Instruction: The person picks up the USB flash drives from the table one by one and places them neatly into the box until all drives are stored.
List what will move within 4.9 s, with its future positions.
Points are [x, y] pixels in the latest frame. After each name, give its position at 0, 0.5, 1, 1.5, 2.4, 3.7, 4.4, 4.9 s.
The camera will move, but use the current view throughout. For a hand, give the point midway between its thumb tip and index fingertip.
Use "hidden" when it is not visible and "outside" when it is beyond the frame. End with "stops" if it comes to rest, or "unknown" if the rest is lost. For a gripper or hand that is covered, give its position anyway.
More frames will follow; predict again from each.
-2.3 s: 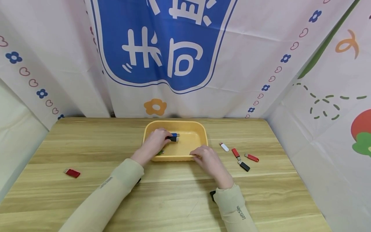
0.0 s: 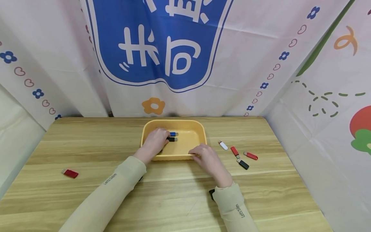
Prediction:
dark red USB flash drive: [70, 173] [70, 173] [70, 173] [70, 173] [70, 173] [70, 173] [76, 169] [90, 160]
left hand: [164, 140] [165, 138] [159, 142] [140, 146] [83, 152] [72, 174] [79, 170] [93, 161]

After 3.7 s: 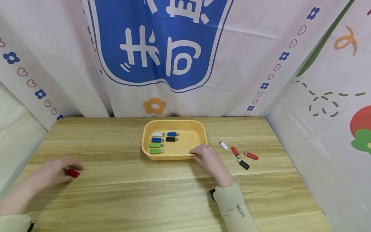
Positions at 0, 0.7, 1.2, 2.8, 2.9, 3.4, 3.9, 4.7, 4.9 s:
dark red USB flash drive: [72, 173] [78, 168] [92, 159] [135, 144] [138, 144] [155, 144] [165, 144] [170, 145] [171, 145]
left hand: [74, 173] [81, 170] [94, 160] [129, 146] [132, 146] [149, 147] [159, 147] [163, 146] [164, 146]

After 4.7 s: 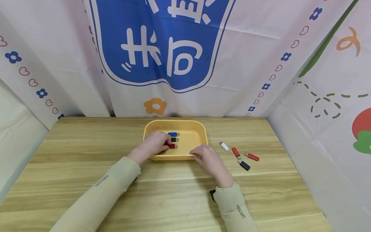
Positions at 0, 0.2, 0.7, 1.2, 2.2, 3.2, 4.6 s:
left hand: [163, 147] [164, 146] [165, 146] [165, 146] [143, 133] stops

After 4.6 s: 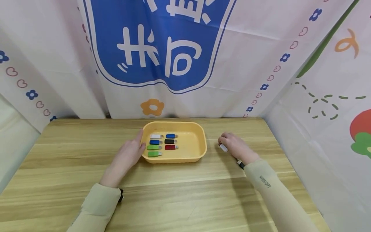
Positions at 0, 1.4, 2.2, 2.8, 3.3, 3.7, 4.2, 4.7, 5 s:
white USB flash drive: [223, 147] [220, 149] [217, 140] [203, 141] [192, 146] [184, 149] [179, 150] [174, 152] [172, 153]
right hand: [217, 143] [216, 149] [213, 142] [199, 143] [189, 147] [181, 149] [176, 150] [171, 152] [169, 153]

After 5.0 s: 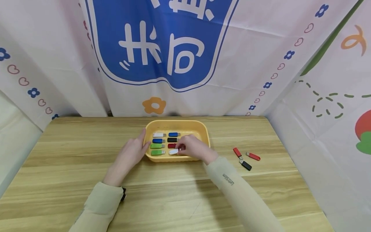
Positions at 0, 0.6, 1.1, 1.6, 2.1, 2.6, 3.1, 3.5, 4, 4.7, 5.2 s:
right hand: [171, 152] [171, 153] [172, 153] [172, 149] [177, 147] [192, 149] [210, 146] [228, 143] [233, 148] [234, 155] [233, 155]

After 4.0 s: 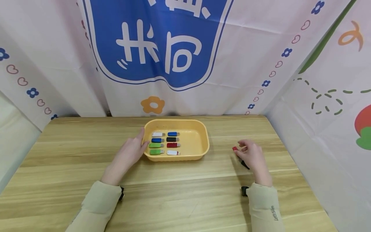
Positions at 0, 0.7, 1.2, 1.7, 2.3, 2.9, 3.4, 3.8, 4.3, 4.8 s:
bright red USB flash drive: [235, 150] [237, 151] [236, 151] [233, 150] [226, 142] [212, 139] [200, 141] [196, 142] [191, 147] [190, 150]
right hand: [232, 146] [233, 154] [232, 154] [231, 153] [222, 144] [209, 140] [197, 143] [193, 144] [187, 148] [187, 150]

